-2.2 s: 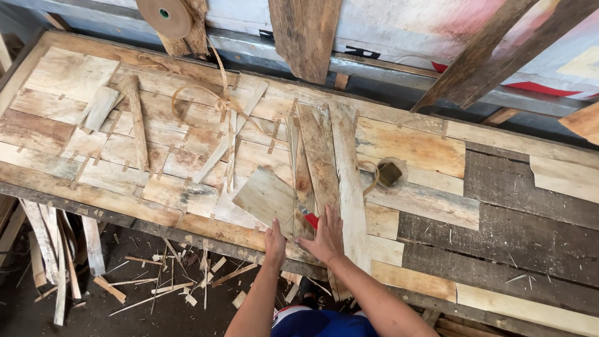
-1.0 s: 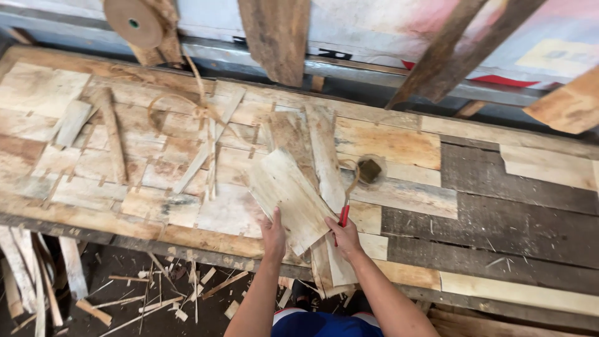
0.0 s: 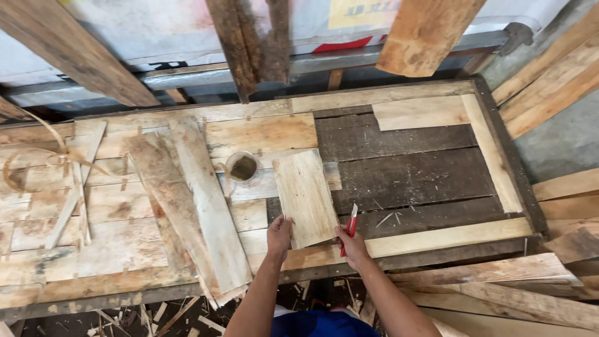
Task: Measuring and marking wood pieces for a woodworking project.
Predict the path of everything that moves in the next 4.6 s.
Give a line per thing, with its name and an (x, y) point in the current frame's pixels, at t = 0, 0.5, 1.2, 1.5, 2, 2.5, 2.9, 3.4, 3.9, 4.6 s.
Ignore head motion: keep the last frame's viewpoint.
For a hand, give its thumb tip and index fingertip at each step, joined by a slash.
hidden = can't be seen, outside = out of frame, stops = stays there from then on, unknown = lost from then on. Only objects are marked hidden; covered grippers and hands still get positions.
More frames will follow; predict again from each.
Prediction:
pale rectangular veneer piece: (305, 198) (333, 185) (341, 166) (349, 163) (393, 182) (401, 192) (381, 179) (371, 174) (371, 174) (372, 169)
red utility knife: (350, 227) (365, 224) (376, 195) (383, 190) (415, 165) (412, 171) (407, 169) stops
left hand: (290, 218)/(293, 214) (316, 217)/(314, 213) (325, 196)/(322, 193) (332, 191)/(330, 187) (356, 179)/(358, 176) (375, 160)/(365, 145) (367, 176)/(358, 160) (362, 180)/(362, 168) (369, 181)/(372, 168) (379, 193)/(382, 167)
right hand: (337, 227)/(336, 226) (354, 222)/(352, 221) (362, 193)/(364, 195) (369, 189)/(371, 191) (414, 165)/(415, 156) (404, 175)/(404, 175) (396, 171)/(395, 172) stops

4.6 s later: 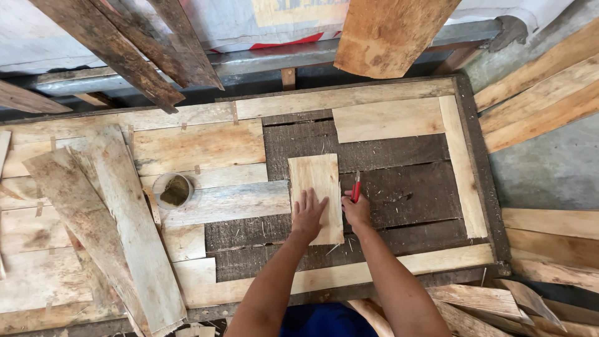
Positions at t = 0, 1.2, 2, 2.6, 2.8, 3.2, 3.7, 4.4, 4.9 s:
pale rectangular veneer piece: (315, 198) (313, 198) (312, 199) (314, 209) (323, 217) (330, 209) (315, 182) (312, 192) (312, 187)
red utility knife: (356, 191) (333, 172) (332, 169) (305, 168) (316, 168) (360, 158) (362, 203) (354, 208) (359, 202)
left hand: (321, 227)/(327, 196) (311, 220)/(327, 195) (309, 220)/(325, 196) (314, 234)/(312, 209) (318, 241)/(318, 218) (321, 221)/(309, 209) (306, 213)/(277, 206) (304, 220)/(285, 202) (322, 209)/(320, 185)
right hand: (342, 196)/(345, 193) (330, 184)/(340, 161) (328, 182)/(338, 159) (308, 178)/(306, 160) (318, 180)/(320, 165) (354, 170)/(354, 169) (353, 203)/(353, 202) (344, 217)/(345, 213) (349, 208)/(352, 208)

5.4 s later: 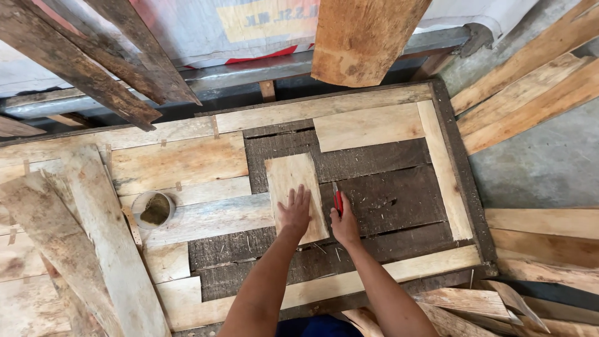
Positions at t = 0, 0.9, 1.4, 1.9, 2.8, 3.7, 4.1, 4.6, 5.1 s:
red utility knife: (338, 200) (313, 165) (312, 163) (311, 161) hidden hidden hidden hidden hidden
right hand: (333, 208)/(344, 191) (311, 177)/(318, 157) (309, 179)/(316, 157) (309, 179)/(315, 158) (311, 188)/(317, 164) (311, 193)/(317, 170) (311, 196)/(317, 174) (309, 198)/(319, 176) (313, 204)/(319, 179)

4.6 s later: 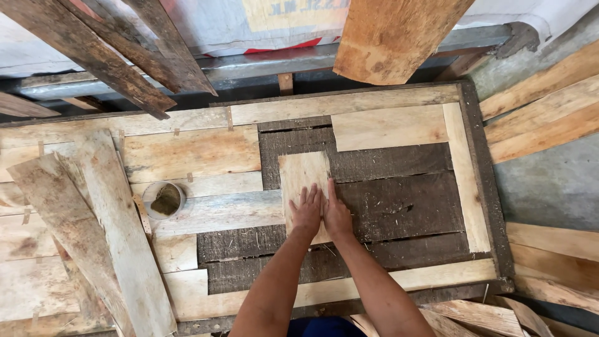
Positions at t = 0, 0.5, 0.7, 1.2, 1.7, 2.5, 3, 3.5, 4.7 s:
right hand: (323, 199)/(334, 178) (326, 206)/(334, 181) (327, 208)/(336, 182) (327, 212)/(335, 185) (323, 212)/(336, 189) (327, 224)/(336, 198) (330, 229)/(336, 202) (329, 234)/(337, 209) (333, 252)/(341, 224)

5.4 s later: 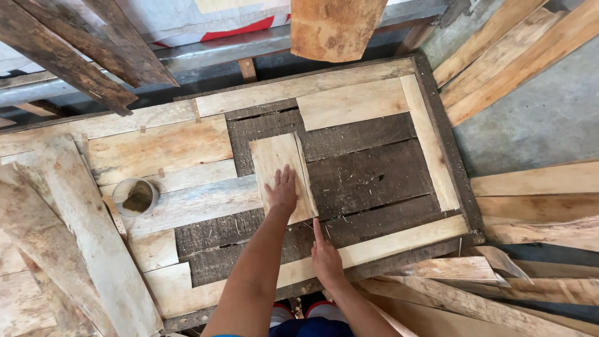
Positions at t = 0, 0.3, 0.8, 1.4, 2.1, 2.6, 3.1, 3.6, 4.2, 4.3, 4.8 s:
pale rectangular veneer piece: (282, 179) (282, 179) (282, 179) (282, 184) (282, 189) (281, 187) (254, 181) (259, 169) (275, 190) (271, 194) (263, 178)
red utility knife: hidden (318, 229) (324, 215) (323, 198) (287, 242) (320, 206) (321, 200) (311, 193) (325, 165) (323, 168) (319, 181)
left hand: (297, 197)/(293, 168) (298, 197)/(293, 171) (299, 213)/(294, 195) (287, 226)/(284, 220) (249, 201)/(245, 193) (273, 215)/(268, 215) (282, 207)/(281, 208) (282, 201)/(282, 201) (238, 199)/(246, 198) (237, 195)/(239, 195) (282, 190)/(279, 171)
right hand: (313, 245)/(320, 218) (317, 255)/(324, 228) (320, 225)/(328, 224) (319, 213)/(328, 208) (282, 262)/(284, 255) (312, 220)/(316, 218) (309, 204)/(310, 199) (298, 199)/(301, 194) (313, 169)/(314, 164) (308, 175)/(313, 176) (307, 192)/(311, 191)

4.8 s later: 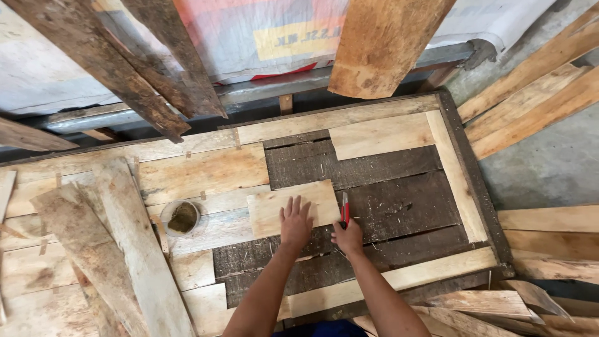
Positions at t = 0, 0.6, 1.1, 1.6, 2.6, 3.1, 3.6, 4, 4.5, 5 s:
pale rectangular veneer piece: (293, 208) (287, 207) (286, 211) (286, 212) (296, 211) (317, 207) stops
red utility knife: (345, 211) (339, 215) (340, 202) (341, 210) (349, 212) (385, 211) (366, 200) (364, 199) (362, 195) hidden
left hand: (311, 219)/(308, 202) (314, 229)/(316, 205) (309, 232)/(315, 209) (306, 232)/(313, 211) (322, 231)/(321, 215) (340, 231)/(346, 215) stops
right hand: (334, 222)/(337, 220) (334, 221)/(336, 216) (336, 208)/(344, 195) (335, 212)/(346, 201) (339, 218)/(353, 204) (379, 215)/(388, 204) (364, 208)/(371, 191) (362, 206)/(370, 189) (360, 207)/(366, 188) (363, 233)/(370, 209)

